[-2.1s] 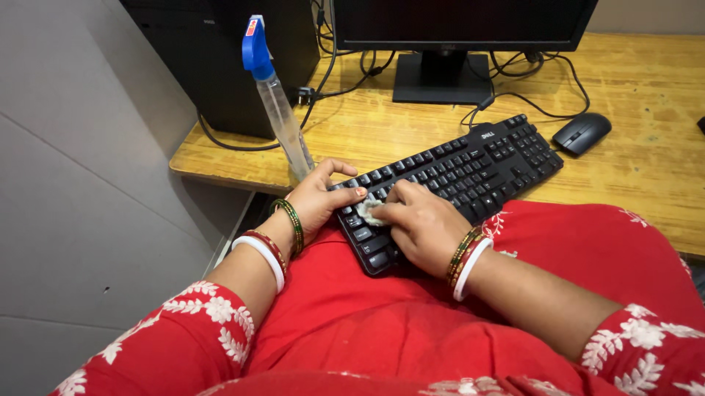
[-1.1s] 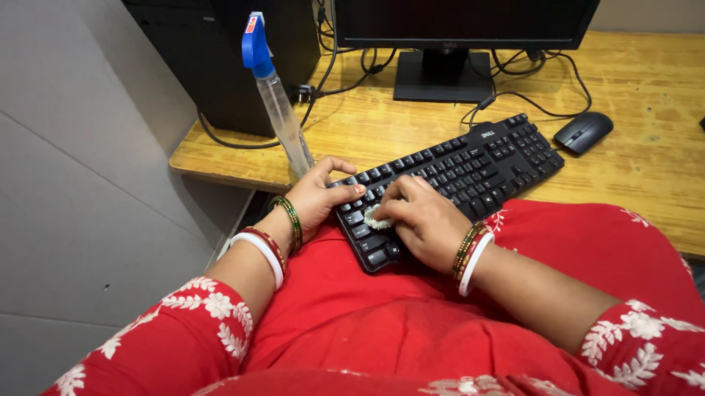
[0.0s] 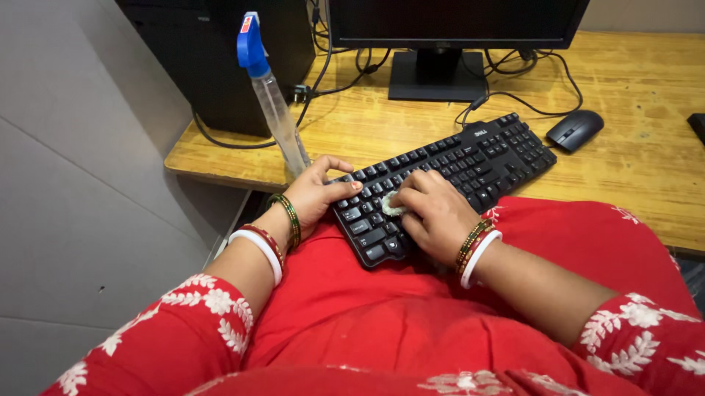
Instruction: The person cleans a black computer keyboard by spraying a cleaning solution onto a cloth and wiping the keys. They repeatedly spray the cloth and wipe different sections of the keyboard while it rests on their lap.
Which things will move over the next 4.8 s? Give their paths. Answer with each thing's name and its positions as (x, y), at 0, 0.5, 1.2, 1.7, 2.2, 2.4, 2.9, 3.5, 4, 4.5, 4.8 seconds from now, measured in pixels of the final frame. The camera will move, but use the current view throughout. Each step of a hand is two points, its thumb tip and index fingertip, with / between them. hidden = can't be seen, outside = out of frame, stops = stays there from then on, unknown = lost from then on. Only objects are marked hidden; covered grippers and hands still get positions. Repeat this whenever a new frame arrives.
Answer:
pale green cleaning cloth: (392, 205) (400, 200) (380, 221) (468, 242) (460, 251) (458, 253) (468, 248) (467, 253) (366, 233) (473, 246) (480, 239)
right hand: (407, 216)/(395, 206) (407, 207)/(404, 194) (396, 218)/(378, 216) (448, 187)/(437, 185) (433, 192)/(427, 184) (433, 200)/(423, 190) (452, 187)/(445, 183) (442, 204)/(438, 196) (371, 237)/(365, 226) (433, 207)/(430, 199) (459, 187)/(453, 182)

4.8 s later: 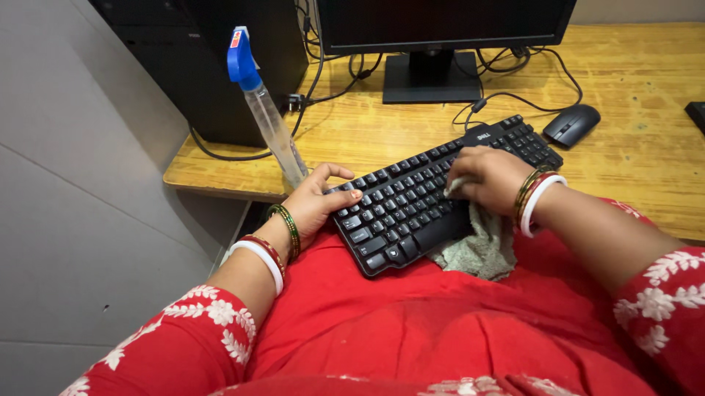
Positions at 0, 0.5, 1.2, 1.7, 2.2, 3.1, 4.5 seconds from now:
pale green cleaning cloth: (480, 242) (481, 217) (491, 236) (494, 235) (492, 241) (505, 195) (383, 210)
right hand: (457, 191)/(451, 186) (484, 151)/(479, 147) (482, 187)/(478, 180) (479, 186)/(473, 177) (456, 190)/(454, 189) (429, 208)/(425, 205) (375, 220)/(369, 211)

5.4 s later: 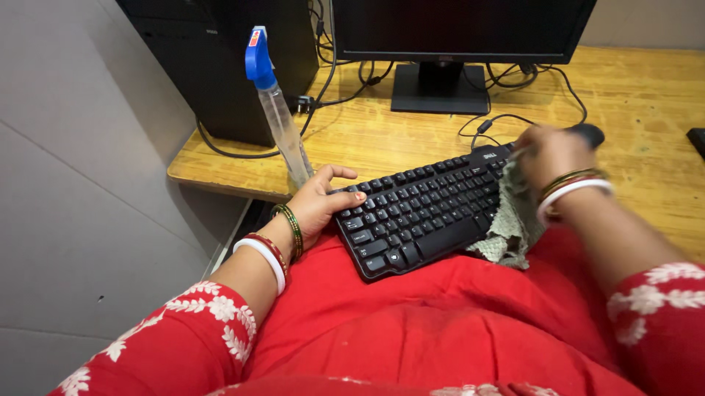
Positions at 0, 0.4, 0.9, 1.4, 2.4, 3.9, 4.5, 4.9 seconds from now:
pale green cleaning cloth: (511, 217) (498, 241) (493, 251) (527, 199) (493, 212) (472, 223) (486, 223) (496, 223)
right hand: (530, 152)/(519, 148) (489, 188)/(478, 183) (471, 187)/(463, 187) (462, 188)/(456, 188) (415, 206)/(410, 205) (382, 231)/(375, 224) (402, 220)/(401, 219) (498, 166)/(493, 166)

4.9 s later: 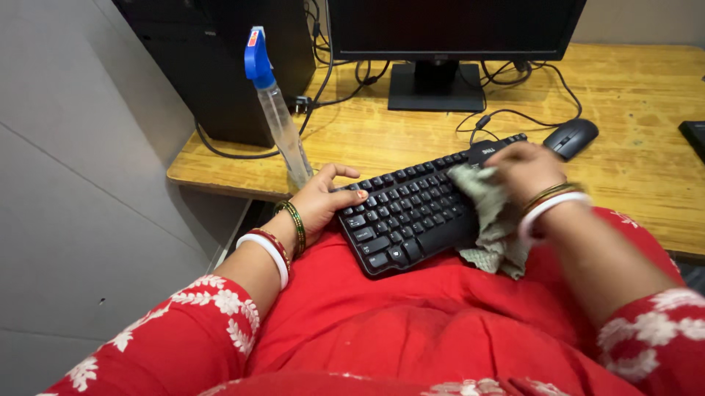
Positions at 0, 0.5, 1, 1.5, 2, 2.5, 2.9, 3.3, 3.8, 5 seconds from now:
pale green cleaning cloth: (496, 219) (540, 200) (508, 241) (505, 245) (510, 236) (511, 238) (512, 240) (505, 248) (487, 250) (417, 243)
left hand: (362, 194)/(358, 174) (363, 197)/(359, 178) (365, 197)/(361, 179) (364, 196)/(360, 177) (364, 196)/(360, 176) (366, 196)/(362, 177) (366, 197)/(362, 178) (365, 196)/(361, 177) (362, 195)/(359, 176) (357, 180)/(359, 177)
right hand: (497, 163)/(492, 162) (597, 115)/(581, 109) (480, 170)/(475, 166) (471, 177)/(463, 176) (483, 177)/(475, 171) (478, 181)/(472, 177) (476, 171)/(469, 173) (457, 178)/(450, 177) (415, 189)/(410, 189) (381, 189)/(380, 183)

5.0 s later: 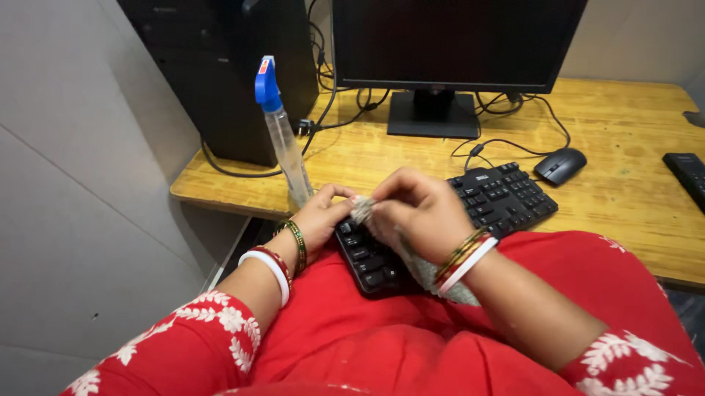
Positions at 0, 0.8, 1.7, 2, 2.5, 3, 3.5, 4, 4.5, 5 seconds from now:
black Dell keyboard: (445, 224) (423, 231) (440, 253) (440, 253) (440, 253) (440, 253) (434, 232) (431, 232) (411, 237) (405, 247)
pale green cleaning cloth: (413, 261) (543, 223) (489, 228) (483, 218) (480, 227) (627, 219) (501, 225) (498, 219) (513, 216) (522, 201)
left hand: (356, 199)/(357, 196) (333, 206)/(329, 209) (486, 162)/(487, 164) (482, 103)/(485, 135) (496, 134)/(502, 151) (394, 185)/(376, 174) (354, 214)/(338, 215) (350, 213)/(338, 216) (336, 215)/(321, 212) (433, 217)/(438, 208)
right hand: (379, 208)/(378, 202) (619, 134)/(633, 130) (529, 139)/(522, 136) (510, 168)/(480, 163) (525, 174)/(499, 173) outside (490, 213)/(492, 212) (497, 196)/(490, 196) (551, 170)/(539, 170) (623, 127)/(582, 123)

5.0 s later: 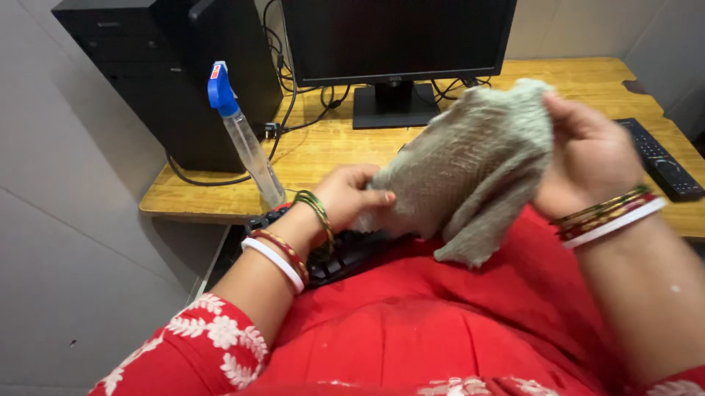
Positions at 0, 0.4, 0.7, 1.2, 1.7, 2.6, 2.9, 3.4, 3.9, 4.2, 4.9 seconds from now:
pale green cleaning cloth: (474, 171) (457, 211) (425, 220) (426, 215) (444, 210) (442, 235) (442, 236) (441, 213) (414, 195) (399, 197) (429, 198)
clear spray bottle with blue trigger: (243, 140) (243, 140) (243, 140) (243, 140) (243, 140) (247, 140) (247, 138) (207, 151) (296, 201) (287, 196) (289, 190)
left hand: (396, 196)/(402, 187) (379, 144)/(391, 146) (455, 156)/(450, 151) (425, 153)/(417, 147) (430, 181)/(425, 173) (247, 107)/(215, 116) (252, 111)/(234, 98) (234, 92)/(247, 69) (364, 144)/(381, 139) (352, 135)/(374, 130) (350, 164)/(369, 146)
right hand: (552, 91)/(516, 90) (542, 169)/(540, 169) (461, 175)/(441, 157) (442, 179)/(424, 180) (470, 165)/(442, 154) (462, 182)/(459, 174) (462, 186)/(460, 175) (453, 155)/(446, 153) (420, 124)/(403, 126) (414, 149)/(395, 144) (445, 121)/(436, 107)

